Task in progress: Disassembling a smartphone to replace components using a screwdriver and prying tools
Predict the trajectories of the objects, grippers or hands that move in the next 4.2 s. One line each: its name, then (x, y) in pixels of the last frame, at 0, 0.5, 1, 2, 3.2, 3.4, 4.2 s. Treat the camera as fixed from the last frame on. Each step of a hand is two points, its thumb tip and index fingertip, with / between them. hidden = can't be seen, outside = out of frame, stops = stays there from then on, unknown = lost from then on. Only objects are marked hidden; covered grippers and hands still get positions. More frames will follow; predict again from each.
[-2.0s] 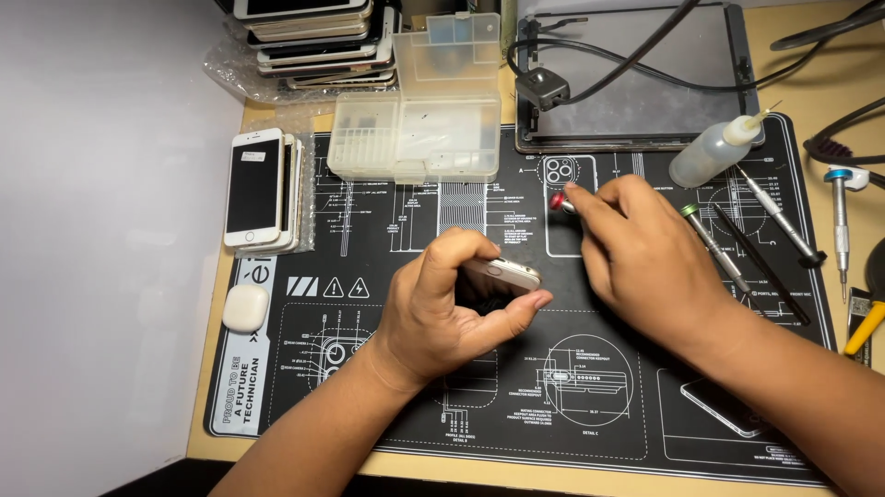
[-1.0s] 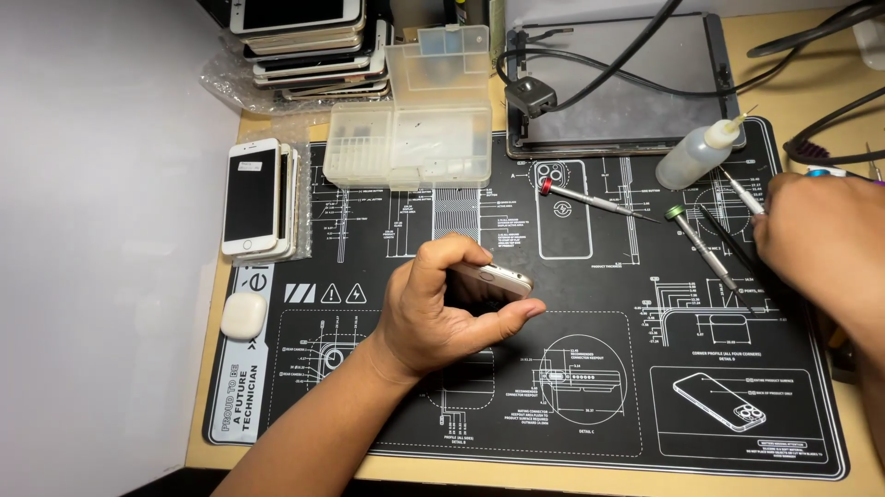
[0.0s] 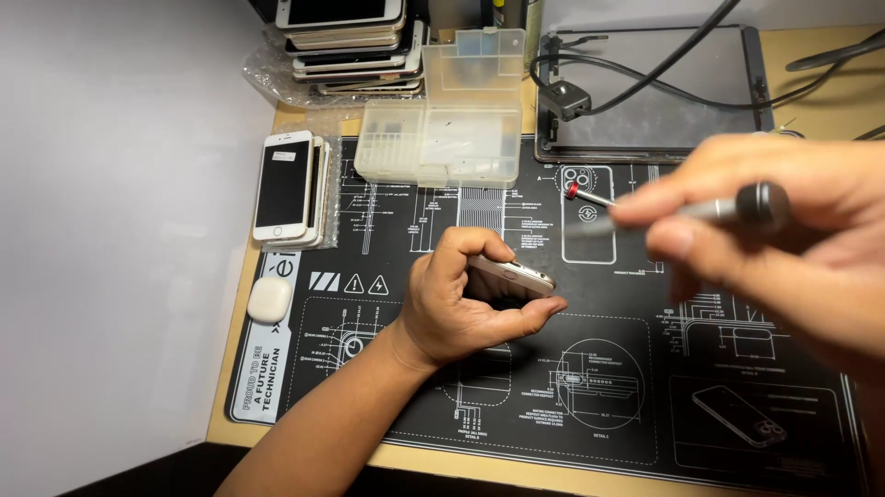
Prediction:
silver screwdriver with black cap: (698, 214) (619, 169) (604, 202) (598, 192) (603, 212) (600, 209) (597, 221)
left hand: (556, 307)/(498, 256) (556, 308)/(501, 257) (552, 305)/(500, 259) (563, 314)/(508, 262) (566, 318)/(515, 268) (566, 323)/(512, 270) (561, 314)/(507, 259)
right hand: (656, 236)/(623, 215) (579, 203)/(609, 100) (569, 226)/(695, 137) (554, 232)/(658, 112) (540, 251)/(671, 154) (553, 234)/(661, 146) (560, 249)/(656, 167)

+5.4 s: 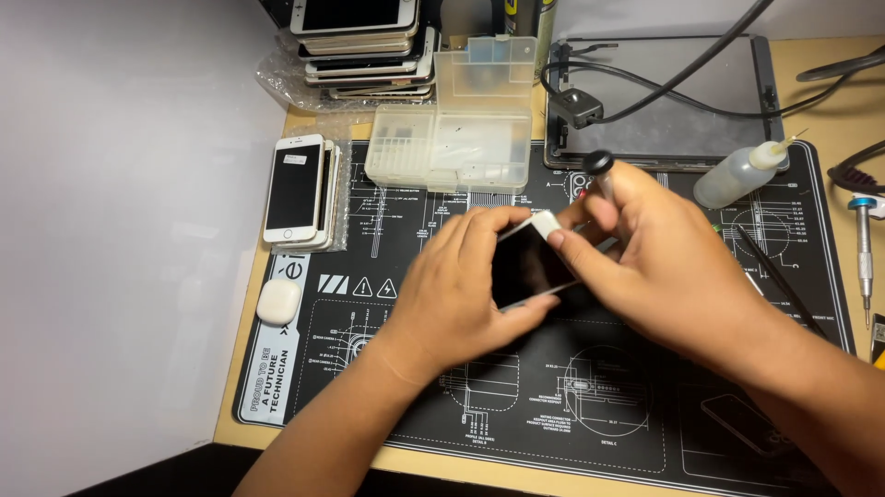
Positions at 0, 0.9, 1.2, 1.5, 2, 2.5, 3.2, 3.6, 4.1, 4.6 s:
small white smartphone: (519, 265) (486, 249) (485, 244) (482, 242) (477, 229) stops
larger white smartphone with label: (295, 189) (295, 189) (295, 189) (295, 189) (295, 189) (291, 188) (237, 111) (378, 211) (496, 307) (508, 305)
silver screwdriver with black cap: (608, 197) (569, 225) (560, 227) (552, 228) (544, 229) (550, 228) (556, 225) (577, 238) (617, 314) (624, 295)
left hand: (551, 296)/(522, 221) (488, 286)/(489, 176) (482, 281)/(484, 178) (442, 276)/(437, 206) (302, 181)/(276, 176) (326, 216)/(256, 216) (205, 127)/(193, 118) (326, 164)/(337, 166) (540, 320)/(489, 303) (530, 306)/(498, 289)
right hand: (559, 235)/(602, 237) (542, 257)/(570, 244) (528, 275)/(559, 243) (529, 279)/(552, 249) (523, 262)/(547, 245) (520, 256)/(552, 241) (523, 255)/(556, 238) (526, 254)/(548, 232) (612, 321)/(597, 319) (626, 311)/(594, 282)

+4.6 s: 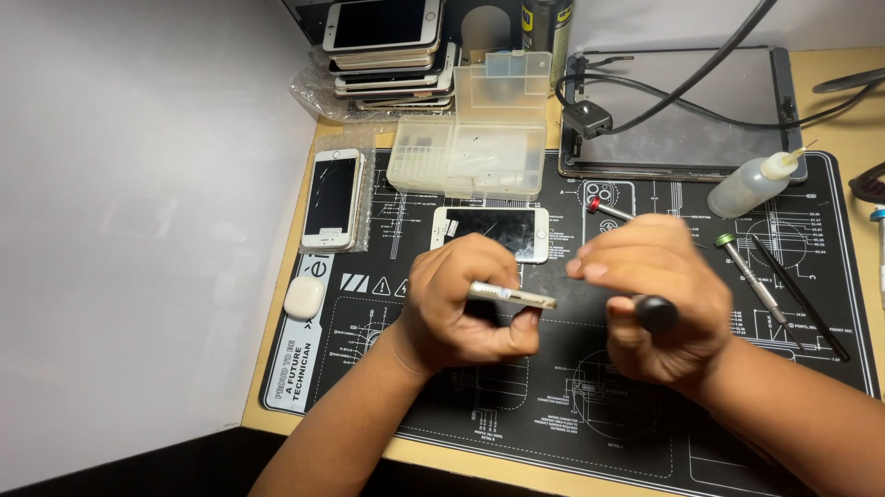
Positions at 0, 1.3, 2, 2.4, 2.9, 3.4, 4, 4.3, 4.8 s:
larger white smartphone with label: (509, 300) (551, 315) (551, 316) (552, 316) (553, 311) stops
silver screwdriver with black cap: (622, 295) (693, 307) (690, 305) (679, 312) (671, 288) (675, 282) (674, 276) (679, 282) (675, 270)
left hand: (534, 305)/(505, 288) (588, 327)/(545, 295) (586, 329)/(544, 297) (581, 332)/(546, 299) (588, 325)/(546, 287) stops
right hand: (622, 310)/(595, 283) (655, 315)/(792, 307) (650, 310)/(789, 306) (611, 317)/(789, 316) (616, 300)/(762, 274) (642, 294)/(770, 260) (636, 292)/(772, 255) (649, 297)/(782, 264) (622, 279)/(773, 244)

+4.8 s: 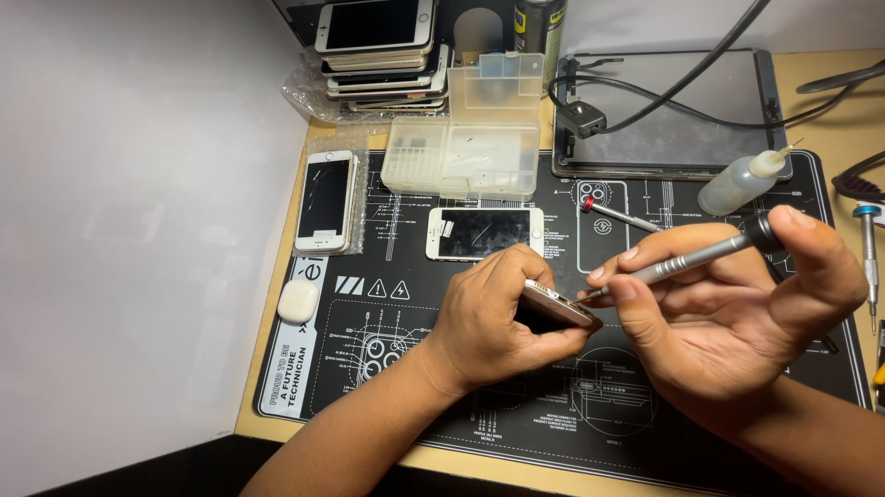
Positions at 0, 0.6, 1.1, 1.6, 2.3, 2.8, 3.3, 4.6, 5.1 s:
larger white smartphone with label: (555, 308) (555, 308) (555, 307) (554, 307) (547, 308) (547, 307) (553, 305) (535, 302) (539, 308)
silver screwdriver with black cap: (675, 266) (670, 256) (669, 255) (688, 248) (628, 306) (655, 265) (658, 277) (662, 277) (657, 285)
left hand: (588, 325)/(542, 288) (586, 325)/(543, 287) (589, 325)/(542, 285) (588, 325)/(540, 285) (592, 322)/(545, 289) (584, 338)/(523, 265) (581, 336)/(533, 258) (574, 324)/(513, 266) (584, 326)/(518, 272)
right hand: (622, 277)/(772, 238) (606, 282)/(763, 215) (644, 286)/(763, 213) (647, 272)/(808, 193) (600, 318)/(595, 313) (635, 277)/(623, 256) (638, 279)/(618, 268) (613, 294)/(774, 272) (601, 291)/(755, 281)

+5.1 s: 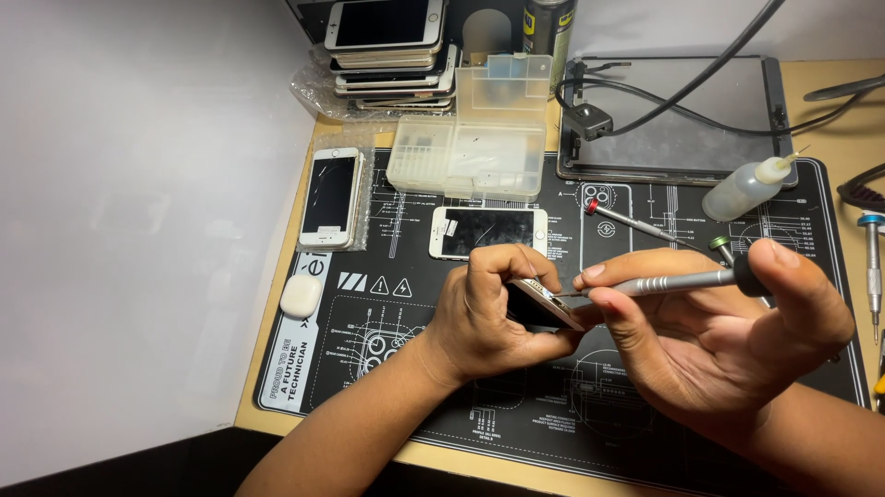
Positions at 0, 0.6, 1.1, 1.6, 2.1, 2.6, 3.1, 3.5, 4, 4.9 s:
silver screwdriver with black cap: (661, 284) (655, 294) (655, 281) (651, 277) (654, 267) (657, 260) (652, 253) (655, 255) (655, 248) (617, 296)
right hand: (604, 290)/(759, 280) (594, 310)/(736, 289) (615, 301)/(738, 260) (600, 292)/(729, 259) (587, 293)/(742, 233) (586, 291)/(738, 216) (625, 286)/(745, 206) (588, 283)/(745, 209) (612, 282)/(740, 197) (592, 306)/(582, 306)

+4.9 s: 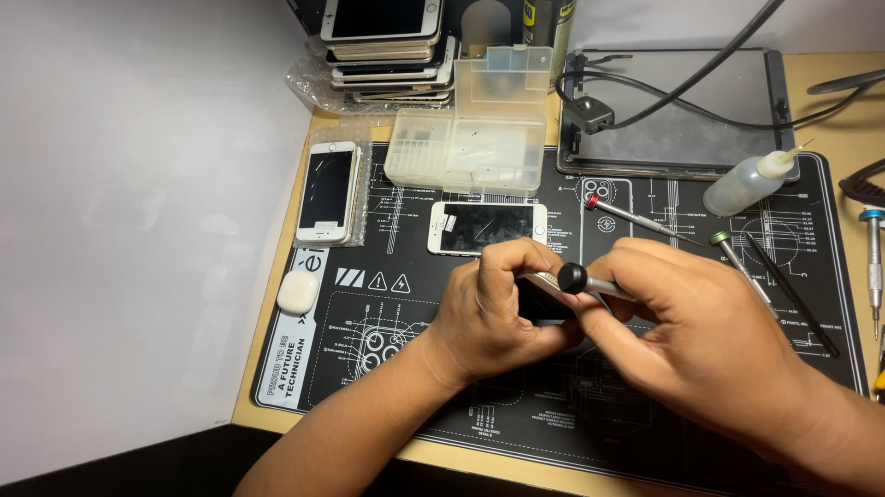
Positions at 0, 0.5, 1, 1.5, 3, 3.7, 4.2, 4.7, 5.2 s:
larger white smartphone with label: (545, 295) (557, 313) (559, 306) (552, 299) (528, 275) (530, 276) (534, 278) stops
silver screwdriver with black cap: (625, 294) (623, 318) (641, 287) (639, 248) (754, 258) (762, 267) (762, 267) (762, 267) hidden
flat black prying tool: hidden hidden hidden hidden hidden outside (883, 373) (871, 342) (680, 236)
left hand: (584, 311)/(533, 259) (575, 318)/(554, 284) (584, 327)/(542, 268) (582, 323)/(535, 268) (583, 295)/(514, 220) (583, 305)/(523, 224) (584, 308)/(526, 227) (588, 310)/(530, 235) (591, 309)/(533, 251)
right hand: (594, 303)/(584, 303) (608, 319)/(615, 319) (610, 308)/(602, 290) (618, 256)/(624, 249) (757, 250)/(772, 237) (857, 288)/(876, 294) unknown

